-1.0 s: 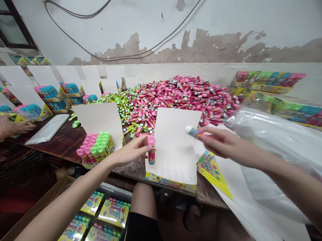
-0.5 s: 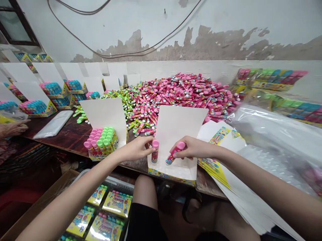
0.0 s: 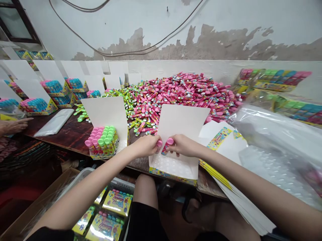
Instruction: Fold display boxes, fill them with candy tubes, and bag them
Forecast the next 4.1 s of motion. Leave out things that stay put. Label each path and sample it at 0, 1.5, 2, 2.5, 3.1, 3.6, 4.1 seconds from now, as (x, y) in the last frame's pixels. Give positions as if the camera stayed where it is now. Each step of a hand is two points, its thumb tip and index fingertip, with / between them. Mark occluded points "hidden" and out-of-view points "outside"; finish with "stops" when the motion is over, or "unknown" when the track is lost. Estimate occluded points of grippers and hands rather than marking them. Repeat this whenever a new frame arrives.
white and yellow display box: (179, 144) (168, 140) (169, 137) (169, 137) (169, 142) (172, 137) (172, 137)
pink candy tube: (158, 145) (152, 141) stops
pink candy tube: (168, 146) (160, 140) stops
pink candy tube: hidden hidden (140, 135) (146, 141) (146, 148) (149, 153) (153, 153)
pink candy tube: hidden hidden hidden hidden (200, 126) (217, 117) hidden
right hand: (168, 149)/(169, 151) (166, 171)/(163, 163) (194, 120)/(195, 121) (189, 117)/(192, 120) (189, 126)/(191, 123) (202, 118)/(205, 111) unknown

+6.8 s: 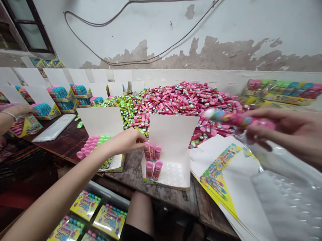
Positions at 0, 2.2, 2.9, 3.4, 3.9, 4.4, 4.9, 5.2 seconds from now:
pink candy tube: (237, 120) (159, 152) (159, 152) (159, 152) (159, 152) (159, 152) hidden hidden
pink candy tube: hidden (151, 145) (151, 152) (152, 155) (152, 155) (152, 155) hidden hidden
pink candy tube: hidden (172, 152) (158, 155) (158, 156) (158, 156) (158, 156) hidden hidden
pink candy tube: hidden hidden hidden hidden (144, 123) (139, 149) (148, 156) (151, 161)
pink candy tube: hidden hidden hidden hidden hidden (207, 140) (159, 157) (159, 158)
right hand: (248, 126)/(237, 118) (171, 146)/(172, 151) (160, 152)/(161, 154) (189, 139)/(189, 140) (186, 135)/(185, 133) (210, 131)/(209, 134) (161, 154)/(160, 157) (160, 154)/(162, 159)

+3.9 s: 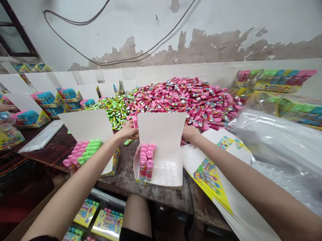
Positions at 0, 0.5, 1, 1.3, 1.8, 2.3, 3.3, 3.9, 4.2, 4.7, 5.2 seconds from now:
pink candy tube: (143, 167) (143, 167) (143, 167) (143, 167) (143, 167) (142, 169) (144, 177) stops
pink candy tube: (134, 123) (128, 152) (137, 158) (141, 163) (141, 167) (143, 163) (143, 164) (143, 164) hidden hidden hidden
pink candy tube: hidden (192, 138) (146, 159) (146, 160) (146, 164) (147, 161) (145, 169) (145, 169) hidden hidden hidden
green candy tube: hidden hidden hidden hidden hidden hidden hidden (134, 143) (127, 159) (191, 161) (200, 173)
green candy tube: hidden hidden hidden hidden hidden hidden hidden (125, 148) (105, 162) (158, 168) (184, 158)
left hand: (141, 130)/(137, 123) (132, 146)/(132, 141) (140, 153)/(141, 151) (143, 158)/(144, 157) (142, 162)/(143, 151) (145, 168)/(141, 149) (137, 141)/(137, 139) (128, 150)/(131, 146) (116, 176)/(119, 163) (160, 169)/(157, 149) (187, 155)/(182, 144)
right hand: (179, 132)/(178, 131) (197, 127)/(197, 131) (150, 155)/(150, 158) (150, 156)/(152, 160) (152, 158)/(150, 157) (147, 161)/(150, 147) (155, 187)/(153, 175) (166, 187)/(161, 179) (132, 165)/(135, 148) (193, 144)/(191, 152) (199, 158)/(197, 162)

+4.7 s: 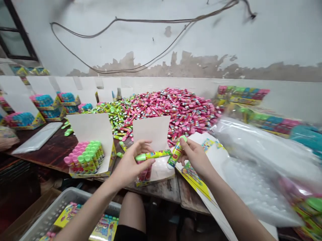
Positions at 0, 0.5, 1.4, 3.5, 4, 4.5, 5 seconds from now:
green candy tube: (177, 152) (183, 161) (163, 168) (159, 170) stops
green candy tube: (152, 155) (170, 149) (157, 168) (152, 171) stops
green candy tube: hidden hidden hidden hidden (123, 158) (167, 145) (163, 143)
green candy tube: hidden hidden hidden hidden (112, 155) (157, 147) (156, 141)
left hand: (154, 158)/(152, 144) (174, 148)/(171, 141) (156, 168)/(160, 160) (128, 159)/(129, 158) (124, 161)/(122, 163) (160, 144)/(160, 141) (154, 147)/(149, 139)
right hand: (177, 138)/(177, 146) (183, 149)/(182, 155) (163, 166)/(161, 168) (148, 151)/(144, 152) (136, 157)/(132, 148) (162, 143)/(162, 139) (161, 137)/(160, 137)

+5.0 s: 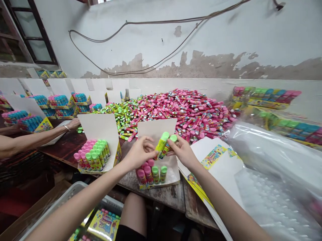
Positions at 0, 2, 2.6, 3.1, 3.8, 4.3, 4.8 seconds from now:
green candy tube: (168, 147) (160, 154) (159, 156) stops
green candy tube: (161, 145) (157, 158) (154, 155) stops
bunch of green candy tubes: hidden hidden hidden (121, 127) (128, 125) (122, 91) (123, 99)
left hand: (158, 151)/(153, 142) (157, 152)/(155, 152) (132, 127)/(125, 125) (126, 125)/(118, 124) (133, 124)/(128, 125) (129, 90)/(127, 89) (129, 94)/(127, 95)
right hand: (166, 140)/(165, 140) (159, 155)/(161, 157) (169, 163)/(171, 168) unknown

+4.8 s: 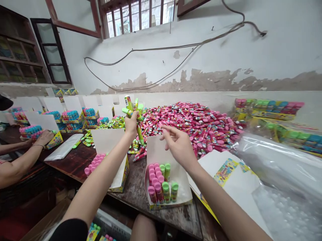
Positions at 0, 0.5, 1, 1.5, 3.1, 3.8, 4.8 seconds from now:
bunch of green candy tubes: (133, 115) (148, 151) (148, 169) (155, 163) (166, 175) (167, 175) hidden
green candy tube: hidden (179, 147) (165, 160) (168, 170) (174, 173) (173, 176) (172, 177)
left hand: (138, 111)/(137, 112) (158, 151)/(155, 148) (156, 162)/(159, 168) (162, 162)/(161, 169) (167, 172)/(167, 169) (168, 174)/(168, 171) (144, 142)/(142, 142)
right hand: (162, 130)/(160, 125) (185, 142)/(186, 144) (170, 159)/(168, 165) (175, 166)/(173, 169) (176, 168)/(176, 171) (175, 174)/(175, 175) (191, 159)/(186, 155)

